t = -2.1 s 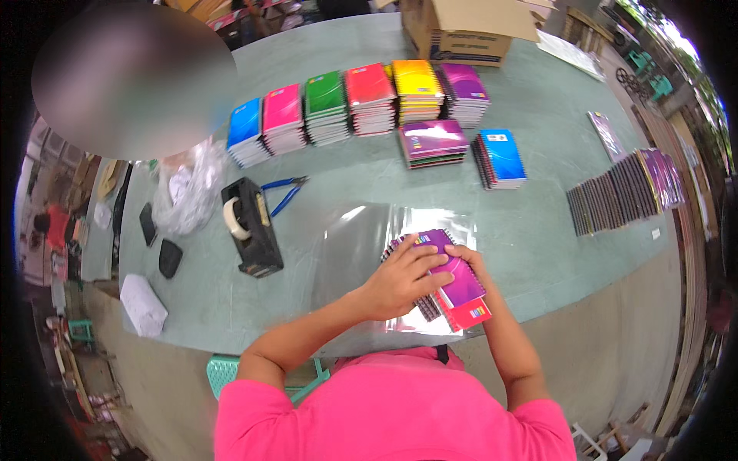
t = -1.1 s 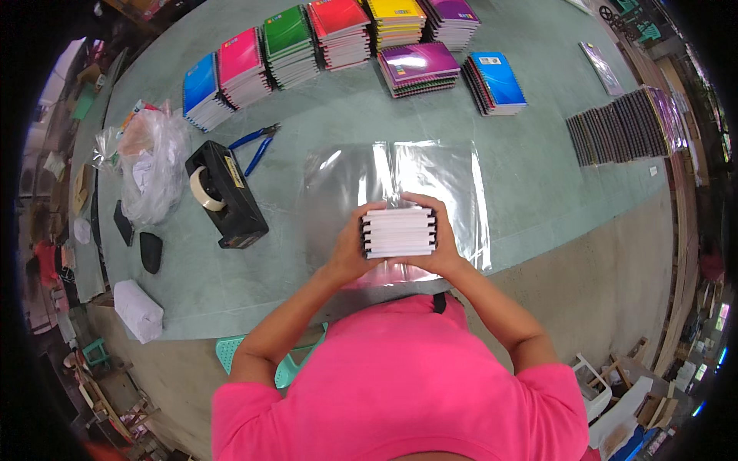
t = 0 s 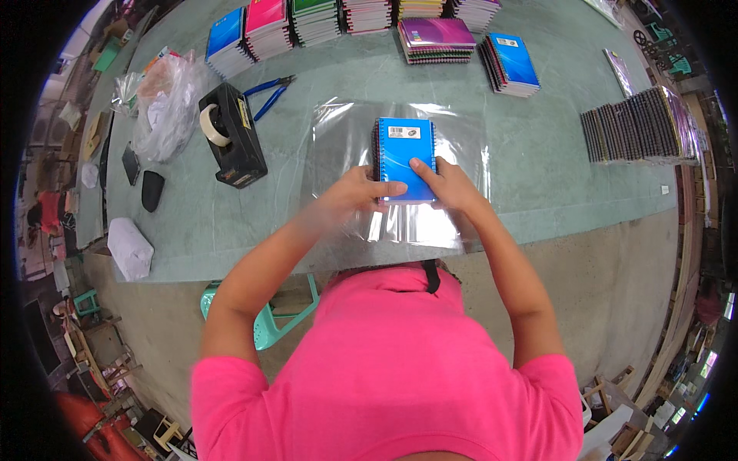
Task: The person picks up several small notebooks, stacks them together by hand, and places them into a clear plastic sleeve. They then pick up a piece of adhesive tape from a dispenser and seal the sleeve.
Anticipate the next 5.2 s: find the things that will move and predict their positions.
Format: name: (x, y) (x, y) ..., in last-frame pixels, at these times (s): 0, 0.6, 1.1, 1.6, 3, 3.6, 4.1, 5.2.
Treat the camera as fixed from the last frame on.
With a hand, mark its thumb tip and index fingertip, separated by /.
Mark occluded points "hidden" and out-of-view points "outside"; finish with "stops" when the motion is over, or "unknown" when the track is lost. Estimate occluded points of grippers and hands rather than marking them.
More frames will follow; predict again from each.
left hand: (404, 187)/(396, 181) (464, 230)/(453, 226) (453, 229)/(449, 227) (452, 221)/(443, 227) (441, 147)/(442, 117) (410, 120)/(415, 113) (362, 160)/(360, 164) (411, 186)/(403, 179)
right hand: (416, 159)/(428, 178) (477, 149)/(473, 171) (467, 199)/(460, 211) (453, 209)/(457, 218) (394, 185)/(405, 183) (403, 198)/(396, 185) (406, 194)/(396, 141) (389, 115)/(397, 106)

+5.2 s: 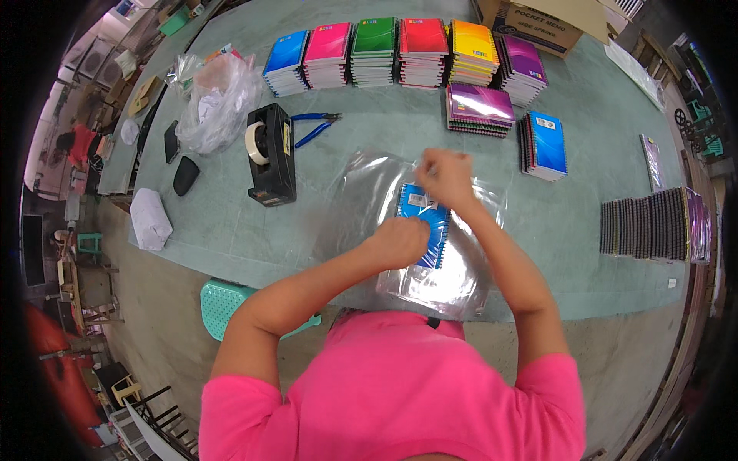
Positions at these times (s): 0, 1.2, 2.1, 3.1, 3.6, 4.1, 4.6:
stack of spiral notebooks with blue and purple outer covers: (422, 226) (421, 225) (423, 223) (415, 216) stops
clear plastic wrapping sleeve: (420, 227) (418, 226) (422, 223) (414, 216) stops
left hand: (420, 246)/(415, 237) (259, 206)/(249, 214) (416, 229)/(398, 185) (391, 250)/(409, 240) (405, 209)/(408, 205) (377, 224)/(389, 209) (411, 203)/(410, 188)
right hand: (416, 176)/(425, 168) (430, 236)/(435, 188) (436, 221)/(465, 200) (433, 246)/(441, 228) (423, 242)/(417, 223) (415, 233)/(423, 228) (423, 215)/(432, 193)

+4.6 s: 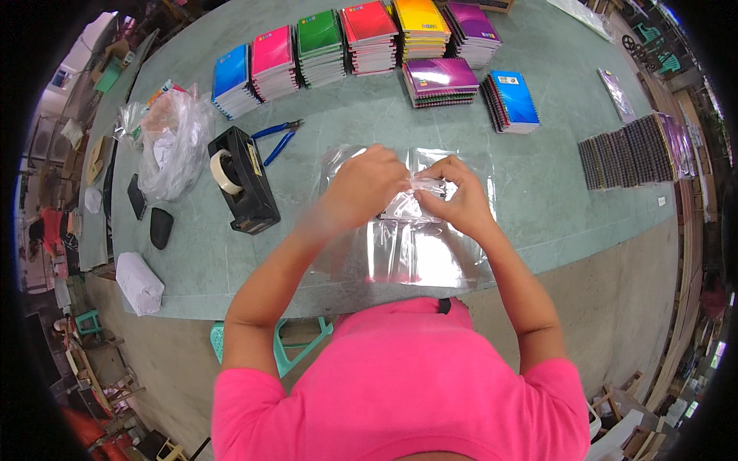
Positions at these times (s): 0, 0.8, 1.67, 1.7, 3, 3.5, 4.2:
stack of spiral notebooks with blue and purple outer covers: (413, 201) (409, 205) (404, 212) (405, 211) (382, 198) (382, 219) (384, 214)
clear plastic wrapping sleeve: (413, 201) (409, 205) (404, 212) (405, 211) (382, 198) (382, 219) (384, 214)
piece of clear adhesive tape: hidden hidden (354, 233) (375, 234) hidden hidden hidden
left hand: (404, 193)/(399, 178) (255, 181)/(250, 178) (342, 227)/(348, 232) (370, 228)/(375, 233) (391, 212)/(356, 164) (344, 233)/(343, 218) (350, 219)/(357, 209)
right hand: (420, 201)/(422, 177) (419, 217)/(422, 214) (414, 215)/(416, 185) (413, 214)/(415, 184) (389, 213)/(392, 178) (488, 186)/(453, 178) (410, 237)/(395, 216)

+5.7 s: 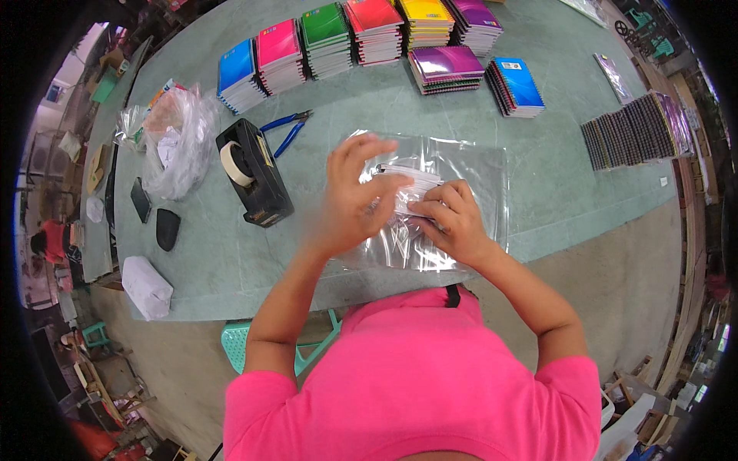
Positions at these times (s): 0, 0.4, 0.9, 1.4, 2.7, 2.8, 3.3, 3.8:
stack of spiral notebooks with blue and purple outer covers: (411, 194) (413, 189) (411, 183) (405, 201) (403, 199) (403, 199) (408, 183) (553, 187)
clear plastic wrapping sleeve: (411, 194) (413, 189) (411, 183) (405, 201) (403, 199) (403, 199) (408, 183) (553, 187)
piece of clear adhesive tape: hidden hidden hidden hidden (376, 225) (402, 214) hidden hidden
left hand: (386, 195)/(408, 181) (405, 194)/(414, 176) (406, 200)/(404, 165) (392, 227)/(399, 209) (370, 220)/(374, 231) (403, 207)/(402, 218) (396, 206)/(366, 170) (543, 261)/(572, 244)
right hand: (425, 222)/(415, 207) (418, 211)/(422, 199) (411, 193)/(421, 169) (422, 215)/(408, 198) (412, 206)/(409, 179) (411, 212)/(409, 179) (409, 178)/(417, 158) (578, 190)/(585, 177)

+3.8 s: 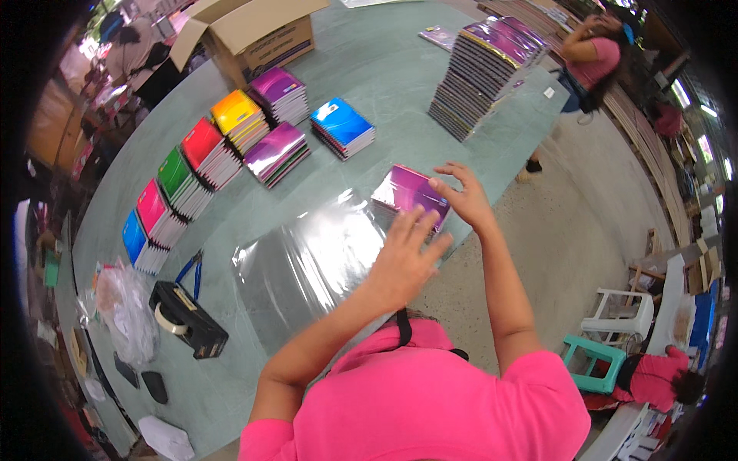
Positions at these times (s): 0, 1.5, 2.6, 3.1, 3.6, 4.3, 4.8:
stack of spiral notebooks with blue and purple outer covers: (412, 196) (439, 137) stops
clear plastic wrapping sleeve: (412, 196) (439, 137) stops
bunch of assorted colored spiral notebooks: hidden (124, 240) (136, 206) (245, 218) (245, 254) (268, 244) (268, 245)
left hand: (434, 270)/(448, 240) (269, 251)/(257, 234) (139, 204)/(140, 211) (171, 213)/(162, 204) (181, 208)/(178, 196) (194, 184)/(189, 178) (188, 192)/(185, 182)
right hand: (434, 182)/(442, 162) (348, 167)/(346, 153) (275, 189)/(276, 183) (252, 203)/(255, 204) (247, 235)/(244, 237) (274, 224)/(269, 231) (280, 229)/(273, 229)

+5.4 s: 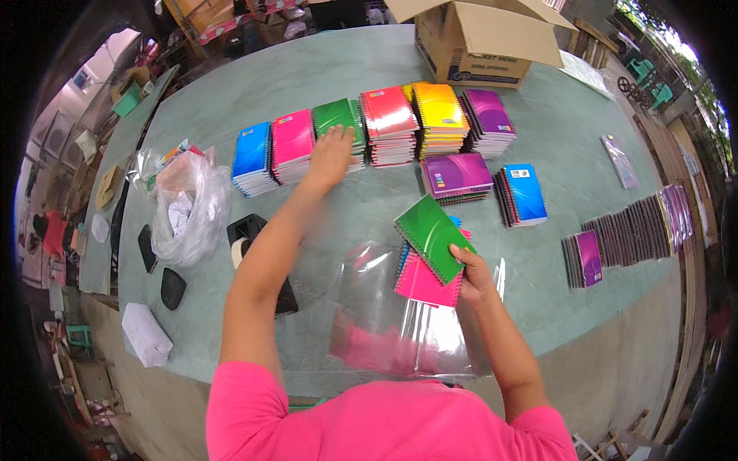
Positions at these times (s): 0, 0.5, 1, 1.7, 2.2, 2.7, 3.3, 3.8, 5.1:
bunch of assorted colored spiral notebooks: (432, 249) (428, 255) (455, 274) (423, 217) (423, 214) (429, 216) (484, 228) (476, 229) (502, 255)
left hand: (356, 152)/(360, 133) (393, 138)/(402, 125) (428, 255)/(420, 223) (402, 215)/(401, 177) (414, 237)/(402, 196) (419, 247)/(413, 204) (439, 138)/(434, 123) (435, 129)/(439, 122) (488, 138)/(486, 122)
right hand: (455, 246)/(439, 238) (446, 246)/(433, 239) (466, 268)/(453, 247) (430, 234)/(434, 205) (413, 240)/(433, 199) (417, 235)/(433, 208) (489, 222)/(480, 216) (490, 220)/(475, 217) (508, 262)/(496, 245)

